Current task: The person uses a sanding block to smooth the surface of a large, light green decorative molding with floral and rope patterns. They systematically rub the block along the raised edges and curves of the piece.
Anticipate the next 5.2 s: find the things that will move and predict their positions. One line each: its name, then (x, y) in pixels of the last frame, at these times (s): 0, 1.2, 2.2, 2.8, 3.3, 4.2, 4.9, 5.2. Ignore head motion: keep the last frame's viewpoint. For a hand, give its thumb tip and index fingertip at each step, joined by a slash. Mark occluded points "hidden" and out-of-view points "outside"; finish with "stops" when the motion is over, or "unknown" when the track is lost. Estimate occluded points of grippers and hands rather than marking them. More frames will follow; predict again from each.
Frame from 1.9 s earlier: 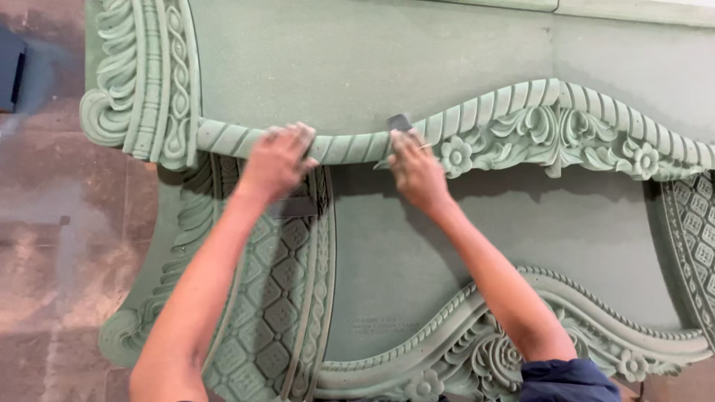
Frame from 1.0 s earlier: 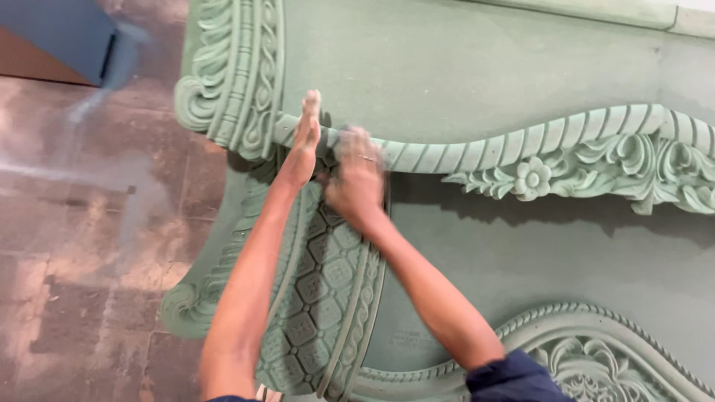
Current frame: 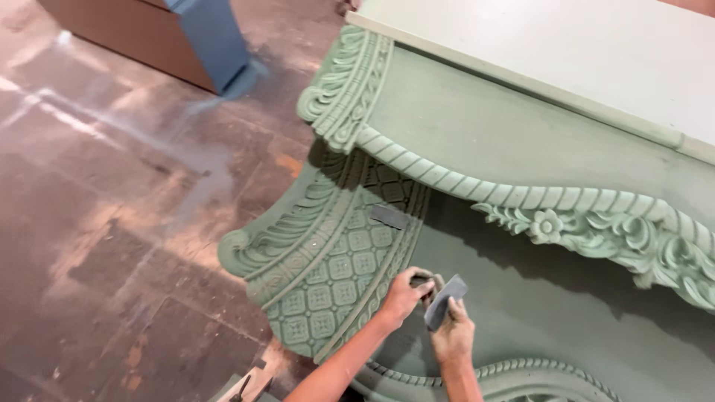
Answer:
dark gray sanding block: (445, 301) (261, 133) (254, 47) (221, 72) (261, 90) (324, 150) (321, 129) (320, 119)
small folded sandpaper piece: (422, 283) hidden hidden hidden (272, 29) hidden hidden hidden
left hand: (429, 284)/(430, 281) (149, 120)/(178, 116) outside (210, 2)/(240, 7) (261, 26)/(294, 29) (321, 113)/(352, 109) (319, 96)/(347, 98) (316, 92)/(345, 95)
right hand: (452, 297)/(446, 278) (264, 131)/(270, 116) (255, 44)/(269, 38) (216, 71)/(238, 74) (260, 90)/(278, 95) (326, 150)/(336, 159) (321, 128)/(332, 135) (320, 117)/(331, 125)

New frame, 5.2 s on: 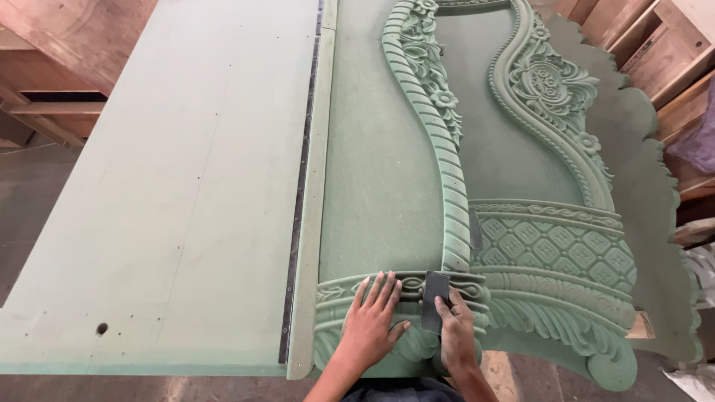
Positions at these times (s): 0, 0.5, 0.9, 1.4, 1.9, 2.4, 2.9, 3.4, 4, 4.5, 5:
dark gray sanding block: (436, 300) (484, 296) (476, 295) (419, 279) (443, 288) (433, 315) (361, 330) (345, 329) (383, 338) (375, 351) (432, 330)
small folded sandpaper piece: hidden hidden hidden (339, 328) (336, 340) (333, 353) (330, 366) (329, 372) (334, 376) hidden hidden
left hand: (409, 324)/(397, 280) (407, 322)/(398, 279) (400, 324)/(389, 285) (348, 324)/(333, 300) (367, 368)/(355, 329) (356, 376)/(350, 352) (334, 362)/(327, 349) (341, 365)/(326, 339) (357, 399)/(320, 367) (331, 399)/(305, 355) (376, 381)/(351, 328)
right hand: (438, 299)/(433, 283) (489, 313)/(485, 289) (489, 313)/(484, 289) (399, 307)/(406, 273) (428, 312)/(441, 281) (418, 345)/(422, 303) (344, 379)/(332, 335) (349, 382)/(329, 352) (364, 387)/(348, 344) (357, 391)/(351, 346) (404, 369)/(425, 327)

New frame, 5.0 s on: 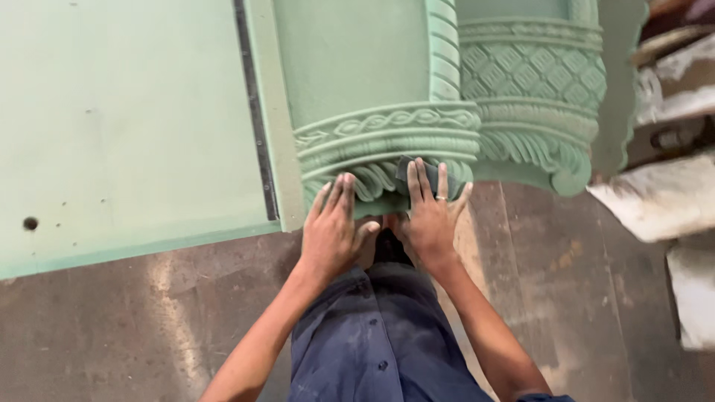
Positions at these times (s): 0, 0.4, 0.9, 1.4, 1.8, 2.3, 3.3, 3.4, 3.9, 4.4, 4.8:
dark gray sanding block: (425, 178) (448, 196) (467, 173) (442, 179) (444, 181) (447, 182) (469, 208) (471, 207) (467, 185) (451, 189) (443, 181)
small folded sandpaper piece: hidden hidden (354, 201) (350, 199) (349, 193) (350, 196) (436, 200) (435, 202) (413, 195) stops
left hand: (377, 228)/(345, 183) (377, 219)/(345, 175) (376, 211)/(346, 170) (372, 201)/(339, 161) (372, 197)/(336, 159) (372, 195)/(337, 161) (453, 200)/(451, 189) (455, 204)/(457, 187) (425, 188)/(425, 180) (425, 183)/(419, 180) (420, 183)/(409, 167)
right hand: (397, 218)/(418, 175) (434, 218)/(446, 172) (440, 212)/(465, 161) (415, 186)/(433, 153) (443, 186)/(444, 173) (449, 181)/(448, 173) (458, 203)/(463, 190) (465, 195)/(466, 189) (459, 184)/(462, 176) (445, 189)/(449, 187) (440, 182)/(449, 186)

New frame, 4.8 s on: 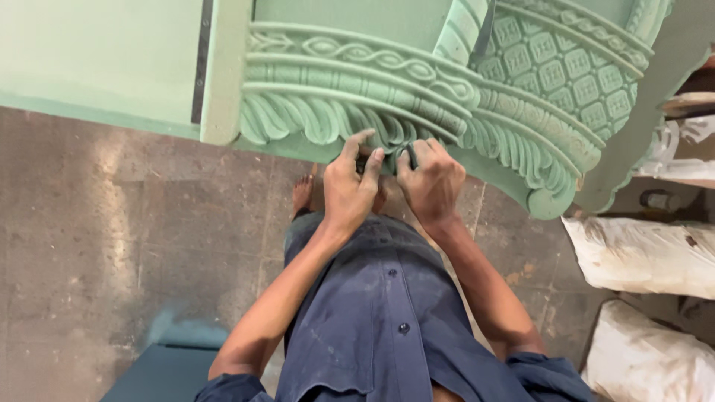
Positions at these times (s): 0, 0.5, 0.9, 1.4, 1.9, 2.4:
dark gray sanding block: (409, 157) (416, 167) (419, 157) (438, 152) (443, 139) (468, 130)
left hand: (379, 152)/(372, 132) (380, 153)/(360, 120) (379, 149)/(354, 116) (378, 153)/(351, 119) (379, 150)/(354, 115) (381, 151)/(358, 117)
right hand: (405, 157)/(415, 164) (412, 162)/(420, 169) (428, 162)/(426, 157) (433, 146)/(435, 150) (448, 143)/(442, 136) (444, 142)/(438, 137)

